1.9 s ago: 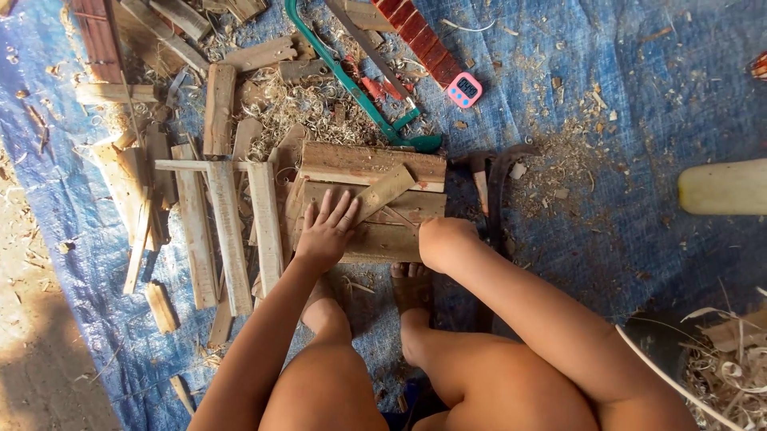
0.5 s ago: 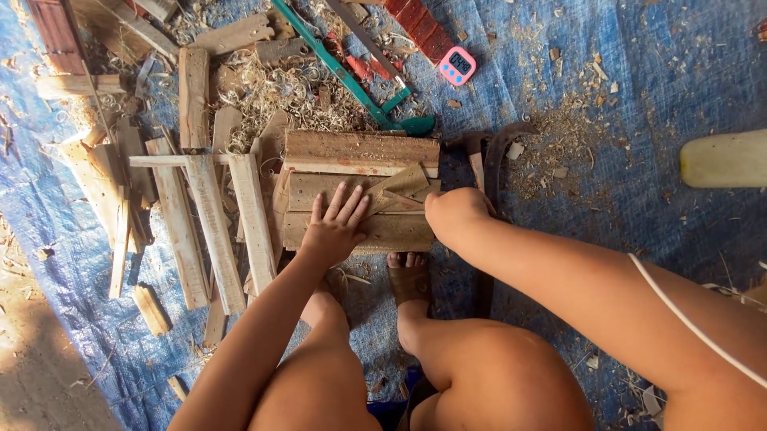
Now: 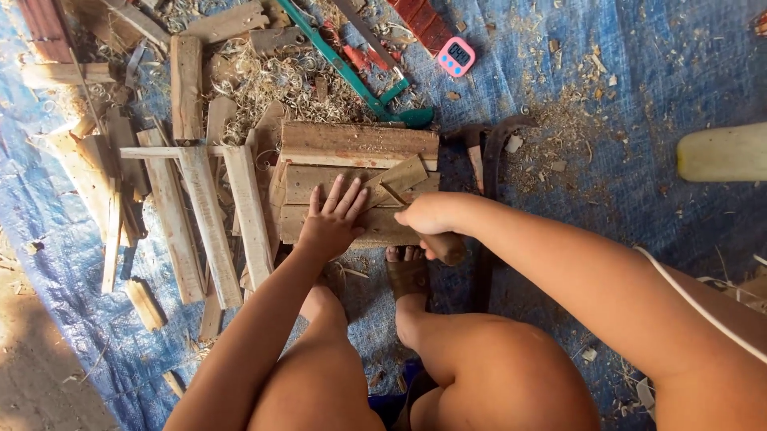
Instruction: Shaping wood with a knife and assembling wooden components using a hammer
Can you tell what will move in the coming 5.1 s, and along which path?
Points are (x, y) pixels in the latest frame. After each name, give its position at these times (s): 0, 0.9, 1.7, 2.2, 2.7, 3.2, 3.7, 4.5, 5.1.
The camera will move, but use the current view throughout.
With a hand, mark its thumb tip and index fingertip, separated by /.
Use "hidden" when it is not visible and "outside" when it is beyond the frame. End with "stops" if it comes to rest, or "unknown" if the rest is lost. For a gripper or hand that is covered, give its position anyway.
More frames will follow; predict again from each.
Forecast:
flat wooden slat with a hole: (383, 187) (384, 184) (380, 173) (380, 170) (378, 172) (380, 172) (379, 172) (373, 178) (380, 171)
wood-handled chisel: (418, 218) (411, 224) (410, 214) (409, 212) (406, 206) (414, 204) (412, 217) (407, 145) (434, 205)
right hand: (400, 213)/(421, 233) (401, 234)/(411, 262) (401, 227)/(418, 243) (404, 215)/(427, 220) (422, 221)/(429, 214) (428, 218)/(440, 213) (403, 198)/(408, 228) (400, 169)/(418, 179) (437, 218)/(455, 215)

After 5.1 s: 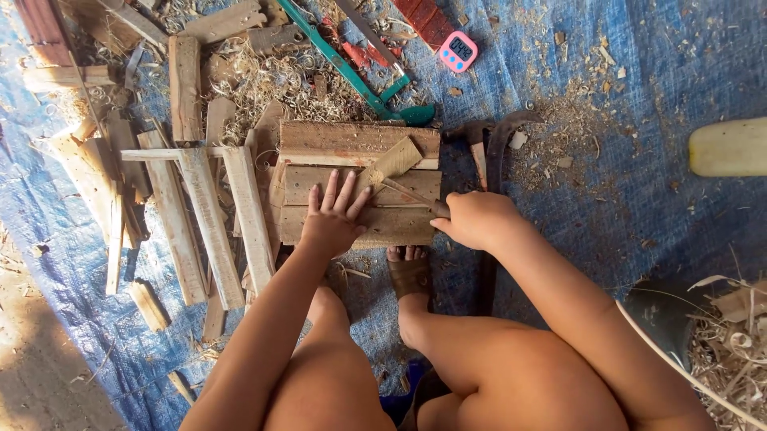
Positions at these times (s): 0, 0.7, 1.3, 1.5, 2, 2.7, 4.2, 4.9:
flat wooden slat with a hole: (381, 171) (382, 171) (383, 171) (382, 169) (381, 167) (379, 159) (369, 161) (378, 179)
wood-handled chisel: (436, 207) (417, 200) (413, 185) (409, 184) (412, 188) (414, 194) (398, 191) (412, 197)
right hand: (439, 221)/(459, 217) (446, 206)/(453, 195) (441, 177)/(443, 185) (452, 194)/(434, 175) (456, 193)/(451, 194) (434, 213)/(443, 213) (440, 218)/(431, 202) (458, 206)/(430, 184)

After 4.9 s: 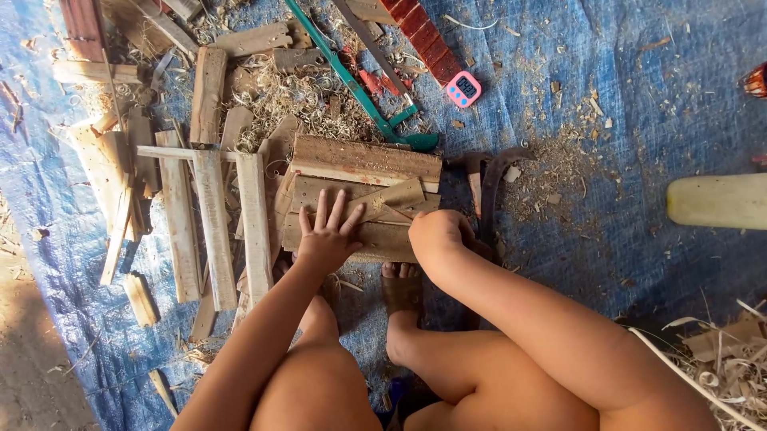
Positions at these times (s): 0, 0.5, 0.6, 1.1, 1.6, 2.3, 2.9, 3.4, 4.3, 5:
flat wooden slat with a hole: (378, 201) (378, 201) (378, 202) (378, 198) (378, 198) (376, 193) (372, 183) stops
wood-handled chisel: (410, 220) (414, 229) (411, 229) (412, 233) (408, 240) (415, 233) (398, 232) (423, 215) (417, 185) (418, 184)
right hand: (453, 232)/(427, 210) (427, 237)/(435, 252) (421, 249)/(442, 249) (422, 249)/(436, 257) (396, 254)/(418, 262) (410, 242)/(429, 258) (377, 244)/(408, 251) (425, 228)/(443, 222) (440, 195)/(452, 194) (431, 195)/(453, 187)

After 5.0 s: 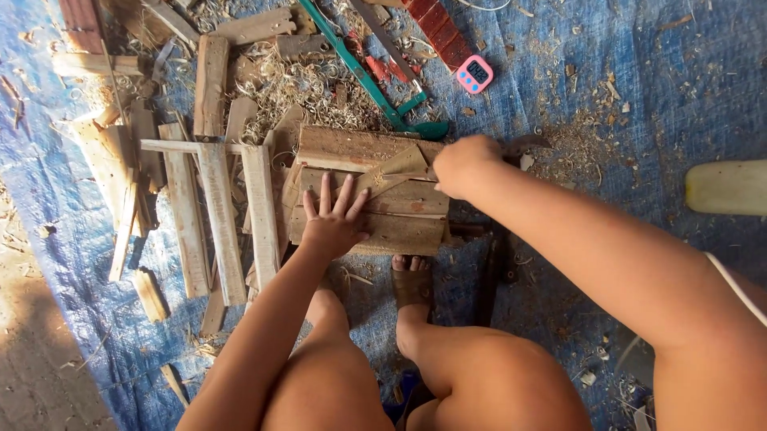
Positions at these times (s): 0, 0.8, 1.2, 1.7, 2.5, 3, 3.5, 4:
flat wooden slat with a hole: (382, 176) (345, 148) (379, 184) (387, 193) stops
wood-handled chisel: (428, 172) (395, 173) (434, 218) (446, 212) (429, 206) (427, 201) (430, 216) (420, 202)
left hand: (368, 237)/(366, 190) (373, 234)/(359, 182) (362, 267)/(356, 193) (365, 266)/(367, 200) (362, 276)/(368, 204) (362, 274)/(370, 203) (360, 270)/(369, 199) (358, 269)/(369, 198)
right hand: (442, 184)/(465, 175) (403, 196)/(423, 180) (439, 229)/(458, 224) (445, 210)/(476, 231) (429, 207)/(458, 212) (434, 202)/(465, 201) (425, 213)/(453, 239) (430, 213)/(449, 204)

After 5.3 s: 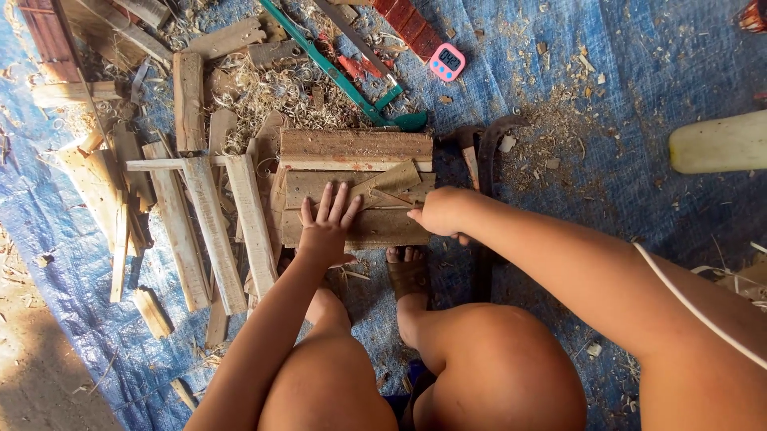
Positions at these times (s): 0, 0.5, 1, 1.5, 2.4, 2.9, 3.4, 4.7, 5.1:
flat wooden slat with a hole: (376, 188) (375, 187) (377, 187) (377, 186) (373, 179) (367, 169) (367, 174) (272, 191) (339, 188)
wood-handled chisel: (416, 207) (402, 196) (412, 198) (407, 195) (422, 229) (416, 213) (426, 204) (425, 212) (425, 221)
left hand: (353, 262)/(357, 197) (351, 262)/(356, 197) (351, 263)/(357, 196) (351, 261)/(356, 195) (355, 257)/(354, 189) (353, 255)/(351, 187) (367, 247)/(354, 188) (273, 226)/(268, 209) (325, 236)/(324, 209)
right hand: (414, 210)/(443, 231) (402, 201)/(427, 207) (411, 202)/(442, 215) (413, 200)/(437, 192) (421, 231)/(433, 258) (412, 220)/(436, 231) (428, 205)/(417, 226) (426, 216)/(416, 238) (424, 219)/(416, 240)

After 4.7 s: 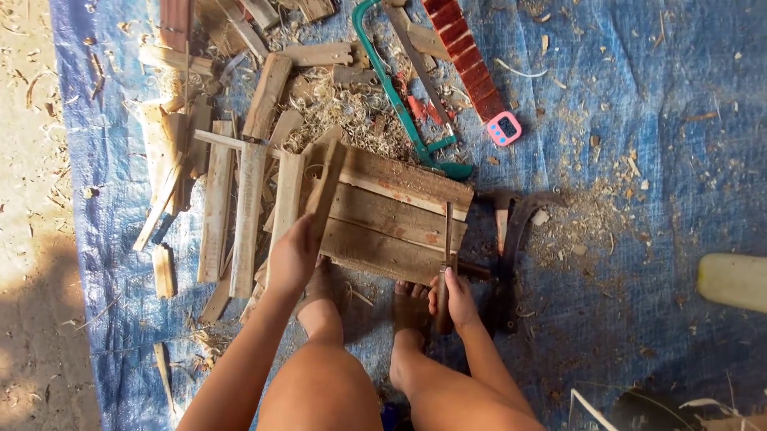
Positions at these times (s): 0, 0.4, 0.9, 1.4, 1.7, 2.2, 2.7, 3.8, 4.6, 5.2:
flat wooden slat with a hole: (322, 200) (379, 216) (361, 225) (361, 225) (361, 225) (361, 225) (361, 225) (361, 225) (375, 213) (357, 209)
wood-handled chisel: (448, 262) (444, 270) (462, 267) (481, 279) (478, 286) (478, 279) (479, 280) (468, 285) stops
ladder-like wooden slat frame: (247, 220) (247, 220) (247, 220) (246, 219) (250, 214) (255, 211) (233, 199) (222, 216) stops
dark hooked-blade knife: (508, 261) (508, 261) (508, 261) (508, 261) (508, 261) (508, 261) (508, 261) (508, 261) (509, 277) (510, 277)
left hand: (312, 231)/(311, 215) (351, 256)/(359, 231) (281, 290)/(264, 267) (259, 291)/(247, 278) (254, 297)/(244, 273) (247, 295)/(219, 270) (189, 291)/(175, 264) (218, 311)/(204, 314) (346, 270)/(330, 238) (346, 270)/(323, 235)
right hand: (448, 266)/(433, 284) (446, 269)/(432, 286) (451, 279)/(469, 274) (472, 287)/(466, 298) (464, 300)/(473, 299) (457, 306)/(478, 297) (458, 304)/(477, 296) (461, 301)/(480, 296) (486, 305)/(511, 309) (494, 306)/(512, 309)

